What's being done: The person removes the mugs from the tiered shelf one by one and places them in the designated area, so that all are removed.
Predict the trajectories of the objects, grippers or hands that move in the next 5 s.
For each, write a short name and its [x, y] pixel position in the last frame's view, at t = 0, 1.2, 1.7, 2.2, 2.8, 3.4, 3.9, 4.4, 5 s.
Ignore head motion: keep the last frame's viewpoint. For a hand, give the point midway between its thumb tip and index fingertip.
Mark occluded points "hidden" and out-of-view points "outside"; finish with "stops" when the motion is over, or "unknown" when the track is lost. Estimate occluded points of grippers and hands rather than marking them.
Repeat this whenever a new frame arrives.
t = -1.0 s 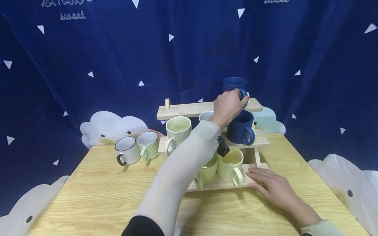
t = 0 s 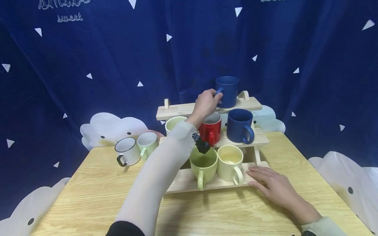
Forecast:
dark blue mug: [227, 91] [202, 87] [184, 87] [165, 100] [150, 100] [131, 109] [113, 124] [94, 136] [91, 146]
left hand: [222, 96] [195, 92] [177, 94] [159, 106] [144, 108] [124, 120] [108, 136] [92, 146] [89, 156]

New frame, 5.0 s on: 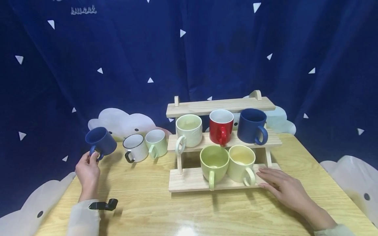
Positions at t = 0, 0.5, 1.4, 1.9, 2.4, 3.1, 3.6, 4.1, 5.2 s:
dark blue mug: [101, 142] [105, 148] [114, 149] stops
left hand: [98, 151] [103, 157] [111, 157] [105, 153] [115, 144] [141, 142] [164, 143] [182, 141] [182, 142]

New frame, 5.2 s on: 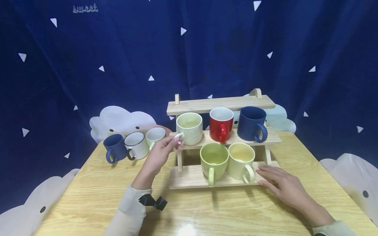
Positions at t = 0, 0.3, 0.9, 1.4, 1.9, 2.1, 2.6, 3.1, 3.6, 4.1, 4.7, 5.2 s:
cream textured mug: [190, 128] [190, 130] [176, 136] [158, 139] [156, 141] [156, 140] [152, 141] [149, 153] [154, 163] [158, 167] [159, 172] [159, 172]
left hand: [182, 140] [179, 141] [162, 148] [147, 154] [144, 157] [144, 157] [140, 157] [139, 166] [144, 174] [147, 176] [151, 179] [147, 179]

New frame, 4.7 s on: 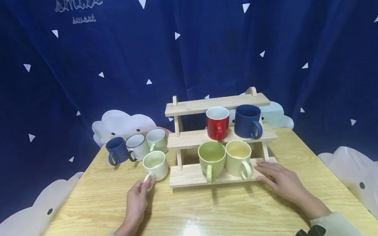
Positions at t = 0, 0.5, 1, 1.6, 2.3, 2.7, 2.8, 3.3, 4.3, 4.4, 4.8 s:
red mug with white interior: [217, 123] [217, 123] [217, 123] [217, 123] [217, 123] [217, 123] [218, 123] [217, 123] [206, 125] [202, 125] [186, 124]
left hand: [152, 179] [148, 178] [155, 166] [175, 141] [208, 132] [221, 132] [223, 132] [220, 132] [197, 130] [194, 130] [178, 131]

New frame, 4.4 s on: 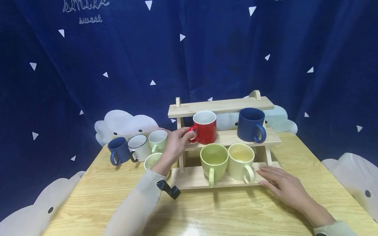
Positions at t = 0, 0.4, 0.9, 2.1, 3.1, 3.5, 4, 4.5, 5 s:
red mug with white interior: [204, 127] [188, 125] [171, 130] [136, 143] [126, 160] [130, 166] [131, 170] stops
left hand: [196, 132] [181, 132] [163, 138] [129, 153] [121, 171] [125, 175] [126, 178] stops

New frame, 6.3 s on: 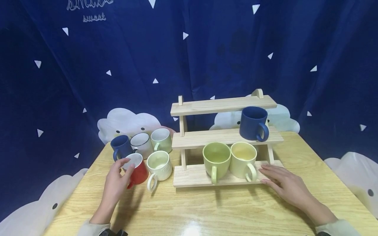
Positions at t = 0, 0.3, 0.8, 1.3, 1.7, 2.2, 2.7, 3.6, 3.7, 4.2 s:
left hand: [133, 162] [143, 159] [160, 154] [180, 148] [189, 147] [193, 147] [198, 147] [239, 137] [244, 137] [265, 137]
right hand: [262, 176] [262, 176] [262, 176] [262, 176] [262, 176] [262, 176] [265, 185] stops

